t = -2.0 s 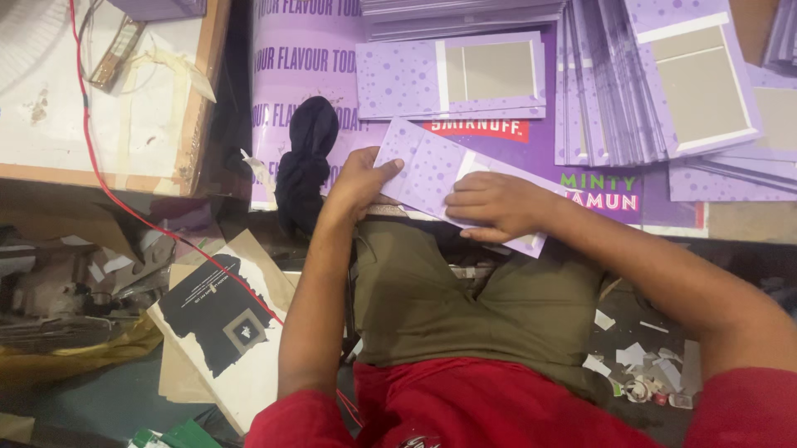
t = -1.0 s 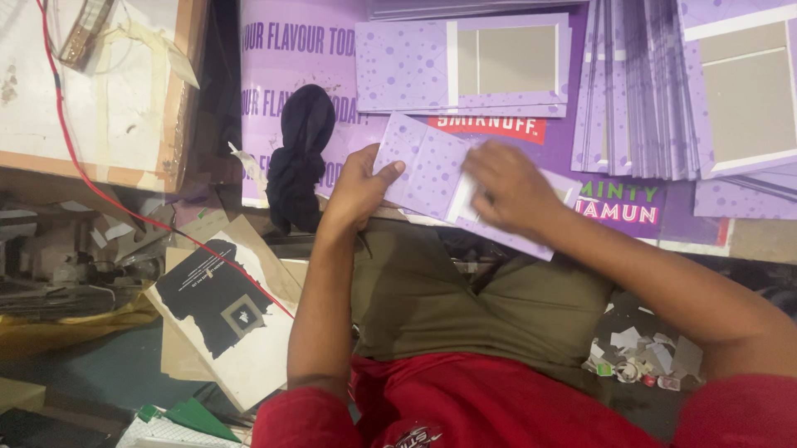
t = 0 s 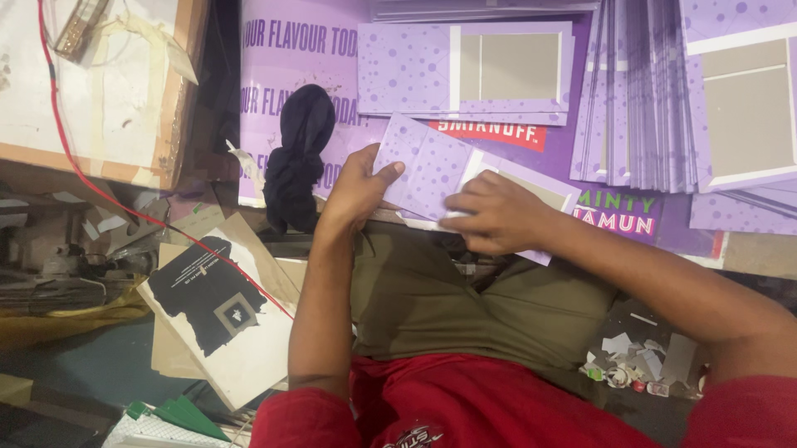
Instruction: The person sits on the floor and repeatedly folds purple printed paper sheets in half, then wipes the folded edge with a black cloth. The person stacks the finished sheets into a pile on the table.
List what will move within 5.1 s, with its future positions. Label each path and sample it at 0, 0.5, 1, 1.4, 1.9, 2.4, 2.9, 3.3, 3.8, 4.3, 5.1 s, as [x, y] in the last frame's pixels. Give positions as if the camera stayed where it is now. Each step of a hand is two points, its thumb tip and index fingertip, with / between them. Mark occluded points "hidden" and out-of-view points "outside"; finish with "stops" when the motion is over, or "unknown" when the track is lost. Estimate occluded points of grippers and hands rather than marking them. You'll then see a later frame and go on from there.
purple dotted printed sheet: [471, 188] [474, 181] [482, 201] [477, 207] [475, 210] [471, 196] [469, 198] [488, 203] [497, 209] [459, 200] [458, 58]
left hand: [401, 167]/[405, 153] [398, 166]/[399, 155] [418, 171]/[394, 185] [416, 173]/[392, 185] [415, 173]/[391, 188] [401, 175]/[388, 187] [393, 194]/[398, 175] [478, 244]/[472, 202] [476, 246]/[485, 211] [403, 208]/[395, 181] [392, 92]/[357, 59]
right hand: [469, 235]/[444, 223] [485, 158]/[477, 142] [431, 228]/[423, 216] [453, 171]/[447, 151] [445, 182]/[444, 156] [455, 229]/[447, 192] [459, 231]/[451, 200] [471, 227]/[467, 201] [484, 237]/[474, 205] [476, 261]/[468, 197] [540, 104]/[558, 59]

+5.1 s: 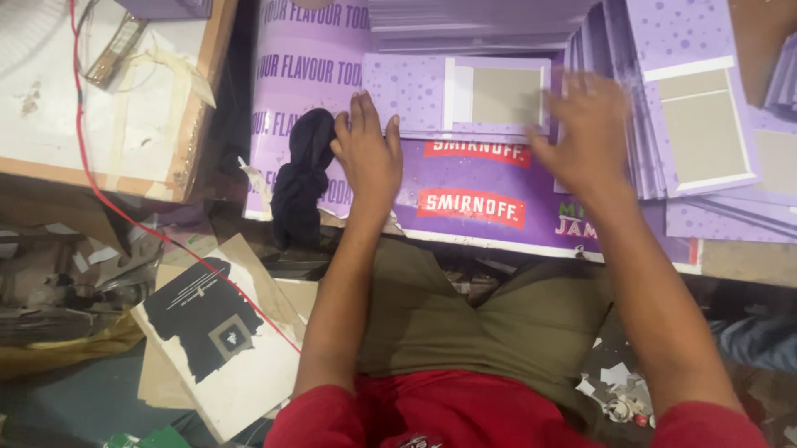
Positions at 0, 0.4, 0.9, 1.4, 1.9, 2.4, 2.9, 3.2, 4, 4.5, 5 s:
bundle of purple printed sheets: [691, 81] [689, 77] [683, 77] [685, 75] [706, 72] [763, 58] [755, 82] [759, 85] [674, 99] [685, 98] outside
left hand: [396, 124]/[366, 96] [397, 122]/[363, 94] [396, 122]/[360, 94] [397, 121]/[358, 94] [398, 117]/[359, 90] [393, 114]/[355, 89] [392, 115]/[356, 90] [403, 123]/[380, 100] [614, 101]/[599, 94] [707, 111]/[648, 91] outside
right hand: [529, 135]/[543, 96] [638, 129]/[716, 82] [660, 120]/[708, 93] [645, 115]/[726, 49] [705, 122]/[737, 44] [774, 80]/[779, 31] [786, 93]/outside [783, 91]/outside [670, 128]/[694, 117] [713, 84]/[662, 109] outside

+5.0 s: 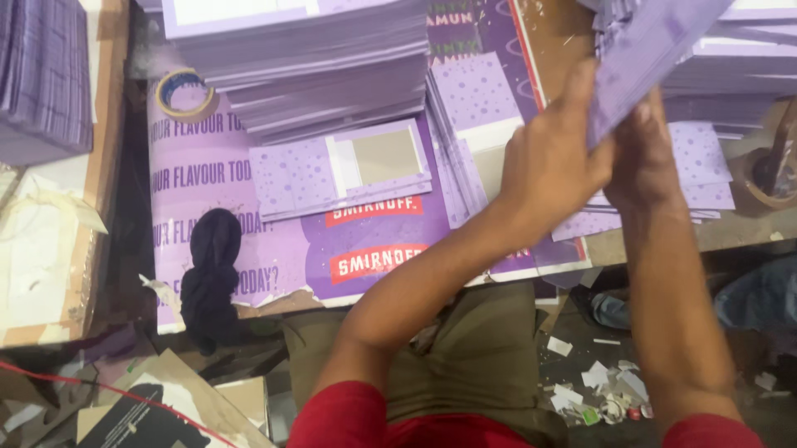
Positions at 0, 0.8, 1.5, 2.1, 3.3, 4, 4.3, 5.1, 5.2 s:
black cloth: [212, 276] [212, 276] [212, 276] [212, 276] [331, 251] [142, 366] [334, 293] [209, 316] [209, 316]
bundle of purple printed sheets: [641, 68] [547, 141] [535, 133] [536, 144] [510, 169] stops
purple dotted printed sheet: hidden [552, 142] [538, 131] [533, 119] [366, 283] [345, 305] [336, 304] [367, 275] [367, 275]
left hand: [614, 145]/[587, 57] [508, 114]/[520, 105] [520, 227]/[511, 135] [507, 177]/[473, 102] [342, 279]/[336, 259] [154, 385]/[128, 374] [337, 316]/[346, 286] [306, 287]/[295, 274] [387, 266]/[376, 246]
right hand: [641, 112]/[612, 64] [572, 171]/[548, 153] [529, 181]/[542, 180] [547, 180]/[557, 173] [451, 281]/[441, 285] [447, 314]/[421, 306] [437, 318]/[407, 310] [524, 270]/[532, 262] [540, 242]/[565, 224]

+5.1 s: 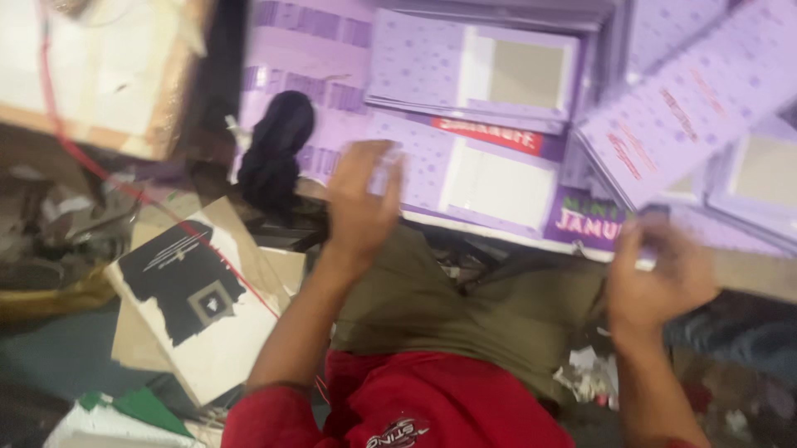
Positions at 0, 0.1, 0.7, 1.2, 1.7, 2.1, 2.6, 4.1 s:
purple dotted printed sheet: [455, 174] [455, 174] [455, 174] [452, 171] [492, 178] [447, 185] [483, 194] [469, 181]
left hand: [396, 160]/[389, 140] [497, 167]/[490, 141] [591, 101]/[582, 71] [410, 163]/[370, 137] [478, 203]/[472, 163] [362, 176]/[361, 156] [463, 182]/[443, 139] [394, 166]/[383, 160]
right hand: [629, 226]/[644, 221] [650, 205]/[690, 196] [657, 180]/[703, 188] [444, 235]/[436, 187] [458, 225]/[445, 193] [451, 223]/[437, 210] [454, 188]/[450, 167] [410, 170]/[407, 134]

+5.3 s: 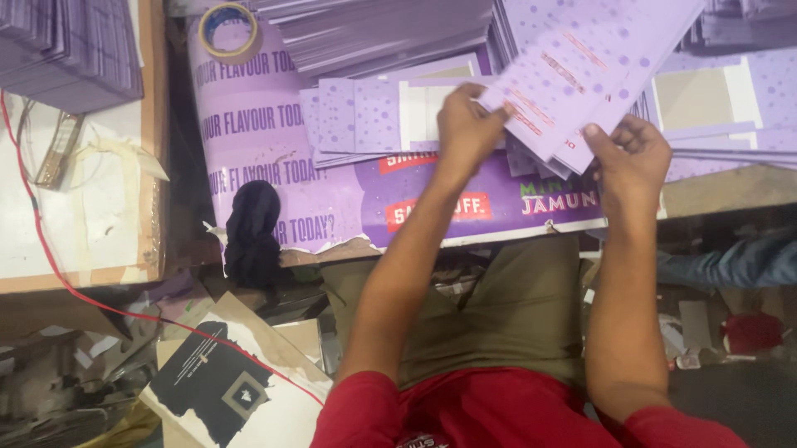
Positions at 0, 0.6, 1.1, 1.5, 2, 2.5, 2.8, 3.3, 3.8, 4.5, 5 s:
black cloth: [253, 233] [239, 232] [281, 232] [334, 220] [240, 216] [247, 219] [249, 238] [344, 206] [233, 231] stops
bundle of purple printed sheets: [595, 93] [566, 96] stops
purple dotted printed sheet: [579, 60] [365, 199] [357, 199] [365, 212] [340, 204] [358, 202] [354, 221] [366, 224] [369, 222] [401, 205] [390, 219]
purple dotted printed sheet: [604, 100] [568, 93] stops
left hand: [512, 104]/[495, 93] [280, 196]/[251, 175] [297, 213]/[281, 191] [327, 191]/[315, 176] [284, 218]/[231, 202] [269, 222]/[242, 207] [232, 234]/[223, 228] [346, 225]/[344, 209] [308, 202]/[256, 194] [406, 223]/[386, 207] [343, 217]/[327, 200]
right hand: [590, 127]/[611, 114] [429, 271]/[419, 222] [437, 267]/[418, 231] [439, 264]/[418, 242] [405, 174]/[449, 146] [422, 176]/[433, 143] [450, 198]/[443, 198] [456, 242]/[440, 243] [461, 264]/[424, 241] [391, 231]/[379, 211] [376, 236]/[346, 224]

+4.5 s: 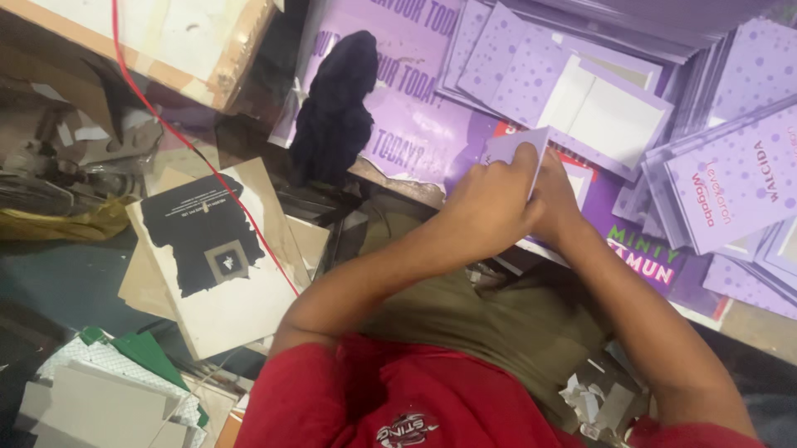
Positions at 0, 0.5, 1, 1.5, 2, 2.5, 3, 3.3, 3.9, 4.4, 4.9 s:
bundle of purple printed sheets: [741, 174] [741, 174] [741, 174] [741, 174] [741, 174] outside outside [766, 205] outside stops
purple dotted printed sheet: [529, 174] [505, 181] [502, 182] [567, 107] [577, 62] [579, 70] stops
purple dotted printed sheet: [743, 172] [743, 172] [743, 172] [743, 172] [743, 172] outside [776, 112] [792, 135] outside [746, 277] [584, 326]
left hand: [528, 196]/[513, 168] [459, 150]/[456, 124] [442, 143]/[443, 133] [466, 63]/[456, 55] [520, 37]/outside [674, 152]/[658, 113] [692, 98]/[690, 61] [669, 90]/[670, 78] [680, 250]/[713, 182] [624, 350]/[691, 258] [534, 365]/[559, 297]
right hand: [492, 192]/[492, 165] [475, 188]/[454, 158] [474, 195]/[454, 169] [522, 177]/[529, 143] [546, 126]/[602, 85] [706, 220]/[770, 229] [730, 206]/[763, 204] outside/[796, 199] outside [764, 331]/[746, 227] [613, 380]/[584, 272]

